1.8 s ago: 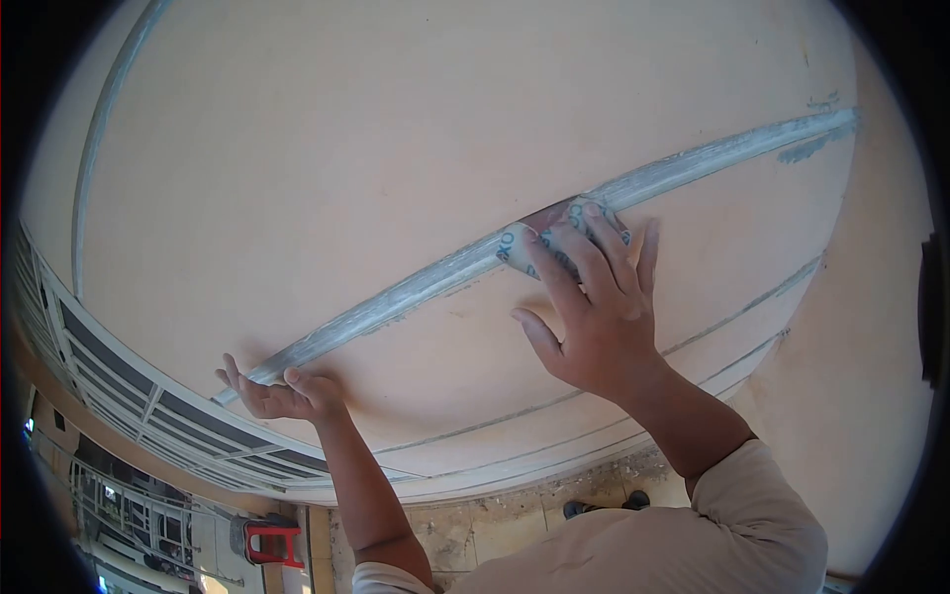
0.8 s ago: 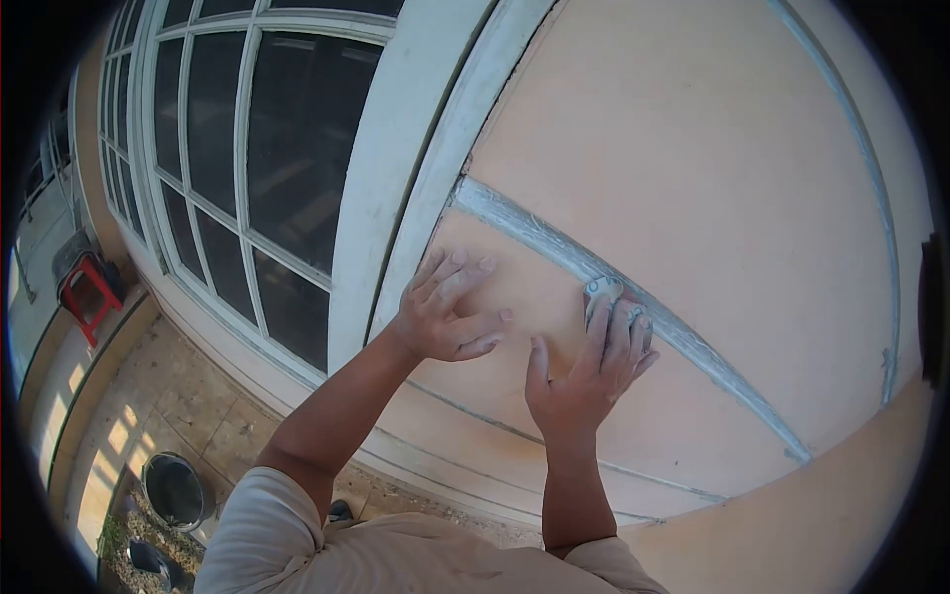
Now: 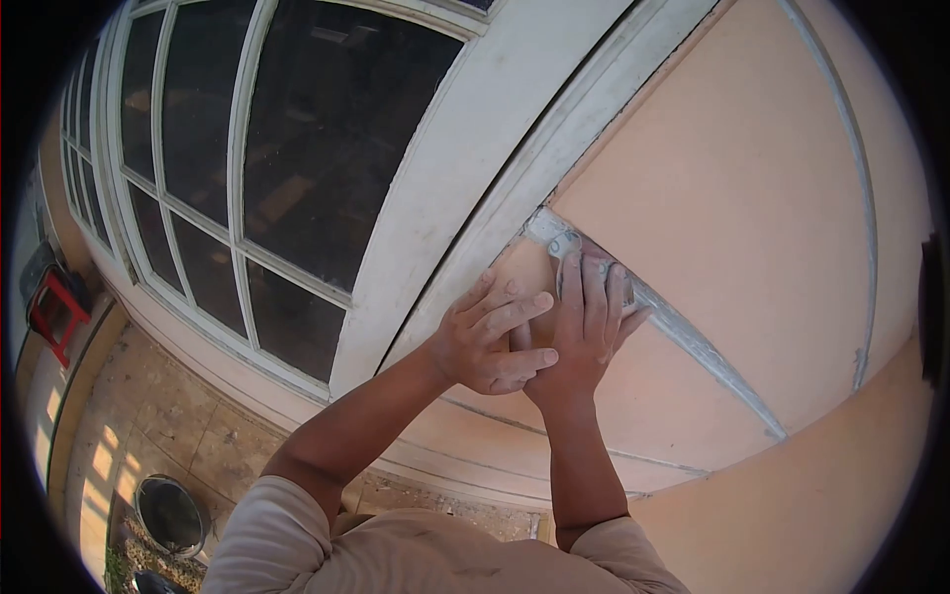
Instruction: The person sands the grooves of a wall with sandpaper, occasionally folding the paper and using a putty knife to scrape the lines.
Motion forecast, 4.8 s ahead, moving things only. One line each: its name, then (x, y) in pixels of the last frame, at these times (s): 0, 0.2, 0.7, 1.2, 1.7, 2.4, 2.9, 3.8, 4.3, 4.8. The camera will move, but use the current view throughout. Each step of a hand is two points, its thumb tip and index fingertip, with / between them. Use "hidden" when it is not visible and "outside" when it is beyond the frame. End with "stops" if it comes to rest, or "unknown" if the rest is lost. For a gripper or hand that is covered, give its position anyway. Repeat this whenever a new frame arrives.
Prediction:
maroon sandpaper with printed backing: (588, 267) (582, 277) (570, 261) (581, 267) (610, 288) (692, 361) (752, 410) (775, 433) stops
left hand: (544, 369)/(554, 358) (498, 406)/(489, 383) (364, 450)/(340, 440) (342, 482)/(322, 477) (372, 476)/(363, 469) (468, 454)/(473, 441) (559, 457)/(563, 449) (697, 432)/(714, 422) (695, 428)/(712, 421) (694, 425)/(712, 419)
right hand: (528, 310)/(572, 259) (552, 323)/(585, 271) (530, 310)/(564, 253) (503, 314)/(577, 255) (531, 338)/(616, 285) (657, 381)/(692, 362) (732, 415)/(748, 408) (765, 441)/(772, 436) stops

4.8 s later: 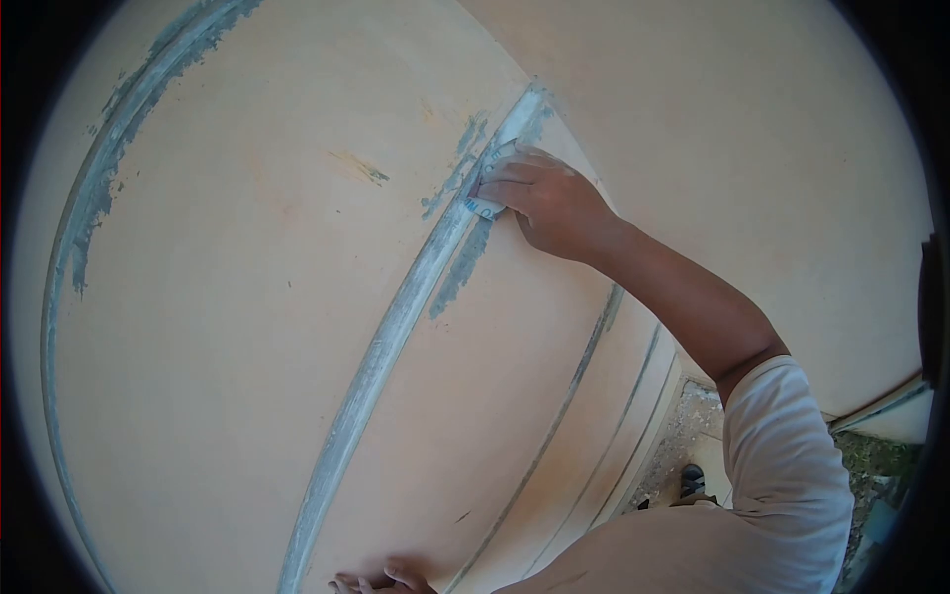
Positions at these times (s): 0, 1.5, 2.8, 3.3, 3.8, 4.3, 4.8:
maroon sandpaper with printed backing: (493, 180) (365, 429) outside outside outside (372, 553) outside
left hand: (384, 563)/(356, 574) outside outside outside outside outside outside/(439, 590)
right hand: (508, 200)/(486, 194) (399, 442)/(361, 438) outside outside outside (388, 563)/(369, 548) (440, 583)/(431, 582)

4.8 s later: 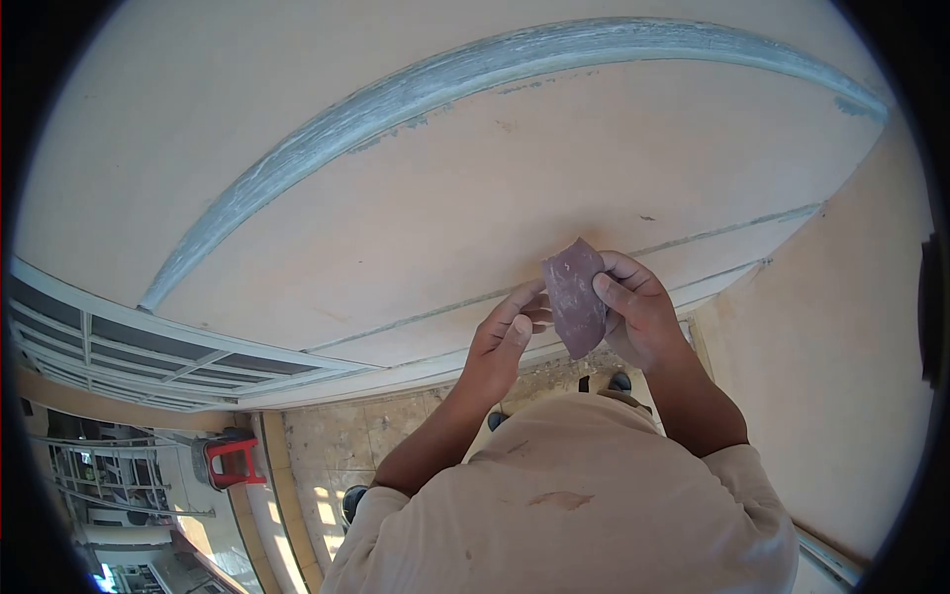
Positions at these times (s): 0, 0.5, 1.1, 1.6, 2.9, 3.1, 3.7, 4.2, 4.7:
maroon sandpaper with printed backing: (576, 297) (514, 331) (344, 323) (289, 180) (263, 330) (325, 368) (304, 356) (323, 347) (307, 350)
left hand: (535, 320)/(545, 286) (488, 325)/(479, 321) (365, 318)/(350, 306) (312, 210)/(296, 178) (281, 337)/(265, 328) (328, 366)/(326, 357) (295, 350)/(308, 337) (313, 344)/(323, 336) (314, 345)/(310, 333)
right hand: (598, 275)/(579, 264) (545, 326)/(538, 321) (550, 280)/(551, 241) (562, 232)/(610, 152) (524, 173)/(549, 90) (501, 170)/(522, 85) (468, 232)/(453, 151) (464, 230)/(457, 148) (461, 230)/(449, 157)

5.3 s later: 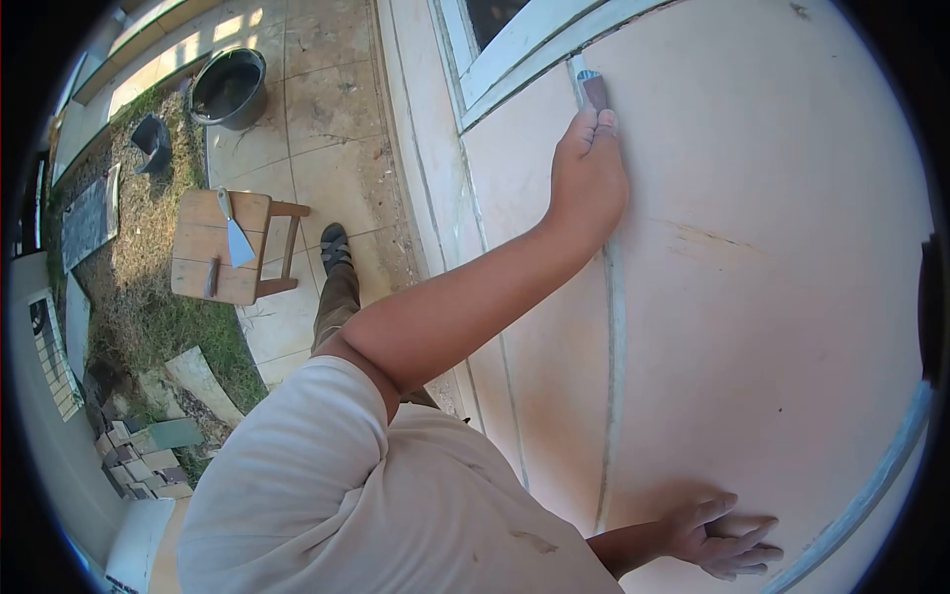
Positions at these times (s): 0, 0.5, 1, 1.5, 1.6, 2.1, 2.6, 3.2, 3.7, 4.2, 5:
maroon sandpaper with printed backing: (594, 94) (585, 73) (601, 126) (605, 150) (606, 163) (586, 56) (585, 81) (509, 187) (556, 267) (536, 228) (543, 259)
left hand: (601, 109)/(622, 123) (594, 97)/(615, 103) (608, 149)/(627, 160) (611, 168)/(633, 173) (605, 180)/(629, 188) (604, 73)/(612, 75) (592, 97)/(615, 116) (490, 199)/(519, 178) (513, 271)/(533, 302) (579, 182)/(611, 172) (642, 63)/(680, 78)
right hand: (737, 495)/(778, 515) (731, 490)/(775, 515) (732, 496)/(775, 511) (717, 372)/(770, 347) (717, 332)/(762, 298) (729, 332)/(780, 308) (728, 337)/(773, 313) (737, 380)/(750, 362) (497, 323)/(538, 301) (520, 265)/(535, 262) (513, 255)/(536, 270)

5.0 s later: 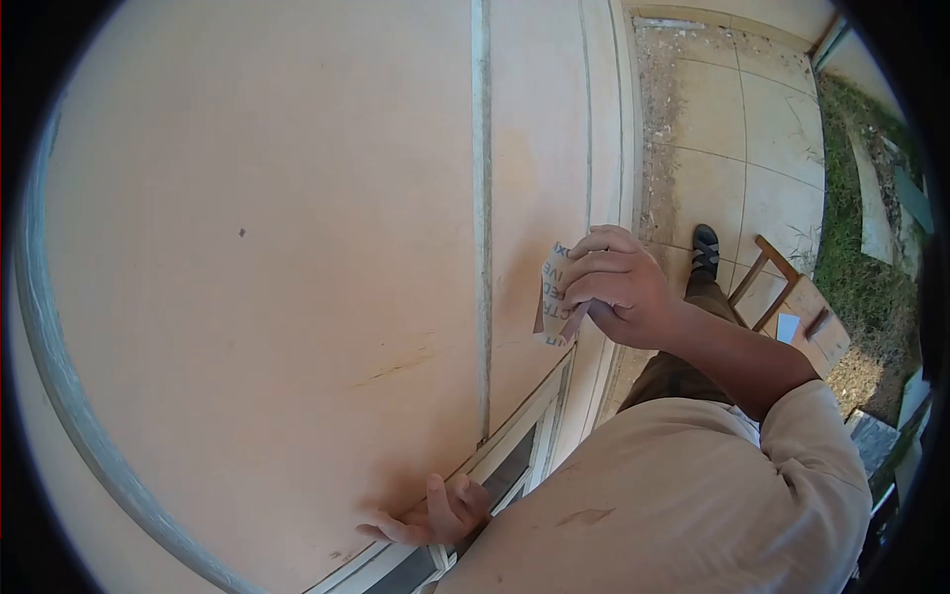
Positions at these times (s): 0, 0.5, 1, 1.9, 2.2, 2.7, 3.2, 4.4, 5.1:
maroon sandpaper with printed backing: (558, 296) (491, 271) (483, 187) (486, 198) (484, 140) (481, 168) (486, 197) (488, 107) (496, 95)
left hand: (456, 485)/(426, 475) (439, 461)/(402, 455) (394, 409)/(328, 416) unknown
right hand: (585, 301)/(571, 297) (511, 287)/(508, 287) (508, 201)/(501, 198) (516, 197)/(510, 201) (508, 153)/(503, 153) (508, 175)/(495, 169) (521, 207)/(503, 197) (495, 140)/(519, 140) (506, 135)/(495, 109)

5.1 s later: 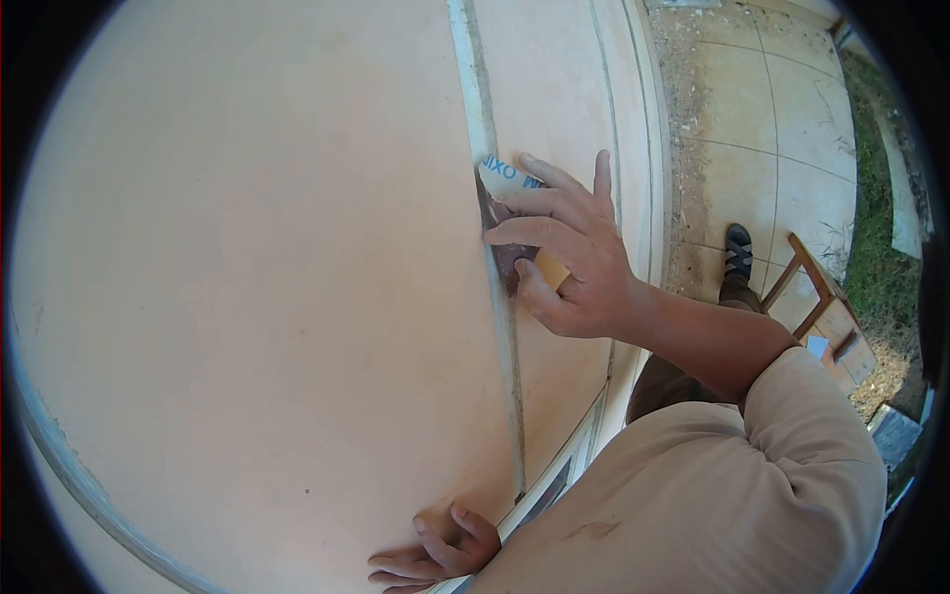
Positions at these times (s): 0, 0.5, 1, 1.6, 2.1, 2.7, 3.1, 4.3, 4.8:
maroon sandpaper with printed backing: (511, 217) (535, 197) (558, 183) (543, 194) (543, 189) (519, 183) (501, 254) (502, 296) (484, 146)
right hand: (526, 266)/(511, 244) (545, 233)/(536, 206) (553, 206)/(564, 177) (555, 180)/(541, 152) (546, 180)/(528, 154) (521, 210)/(515, 142) (484, 337)/(497, 222) (481, 428)/(490, 243) (439, 370)/(467, 143)

